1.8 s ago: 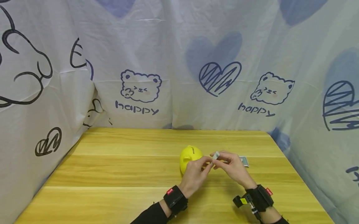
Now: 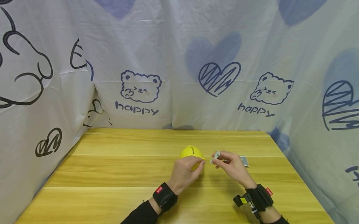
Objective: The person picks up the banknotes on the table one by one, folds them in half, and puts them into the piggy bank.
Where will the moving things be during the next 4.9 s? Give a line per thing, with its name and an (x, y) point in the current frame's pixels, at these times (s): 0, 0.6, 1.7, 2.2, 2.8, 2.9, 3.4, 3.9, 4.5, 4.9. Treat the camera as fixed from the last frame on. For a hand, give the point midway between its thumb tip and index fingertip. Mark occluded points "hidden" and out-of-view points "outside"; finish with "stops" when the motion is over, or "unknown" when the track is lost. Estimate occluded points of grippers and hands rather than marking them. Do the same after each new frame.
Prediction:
grey-green banknote: (216, 156) (216, 157) (216, 157) (215, 157) (216, 156) (216, 156) (219, 149) (209, 146) (204, 146) (201, 145)
left hand: (202, 160) (195, 158) (189, 151) (192, 150) stops
right hand: (209, 157) (209, 157) (209, 158) (209, 158) (210, 157) (210, 156) (213, 150) (203, 147) (199, 146) (196, 147)

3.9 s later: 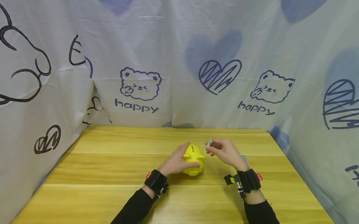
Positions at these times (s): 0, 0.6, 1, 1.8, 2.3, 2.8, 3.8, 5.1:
grey-green banknote: (209, 144) (204, 144) (201, 144) (197, 144) stops
right hand: (203, 146) (198, 145) (195, 145) (192, 145) stops

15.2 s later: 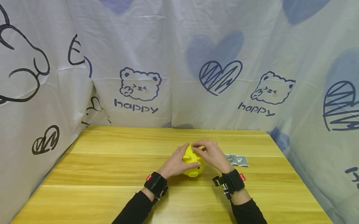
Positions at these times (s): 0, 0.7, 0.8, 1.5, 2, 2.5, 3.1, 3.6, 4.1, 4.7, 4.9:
left hand: (193, 151) (192, 151) (192, 151) (192, 151) (192, 151) (192, 151) (191, 150) (189, 153) (193, 155) (199, 160) (202, 162)
right hand: (190, 145) (190, 148) (190, 148) (190, 149) (190, 149) (195, 147) (202, 149) (210, 153) (222, 155) (232, 154) (232, 155)

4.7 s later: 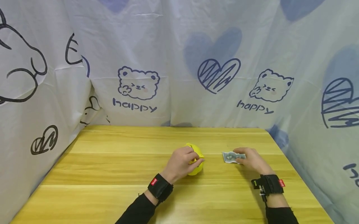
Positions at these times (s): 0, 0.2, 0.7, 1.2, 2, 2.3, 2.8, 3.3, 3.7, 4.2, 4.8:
grey-green banknote: (234, 157) (234, 157) (233, 158) (233, 158) (235, 160) (235, 162) (233, 164) (228, 158) (224, 157) (223, 161) (221, 164)
left hand: (198, 159) (201, 161) (207, 164) (214, 169) (219, 173) (221, 173) (222, 169) (221, 162) (218, 159) (218, 156) (218, 162)
right hand: (230, 152) (231, 153) (231, 156) (230, 156) (232, 158) (233, 158) (231, 154) (228, 152) (225, 153) (221, 155) (217, 156)

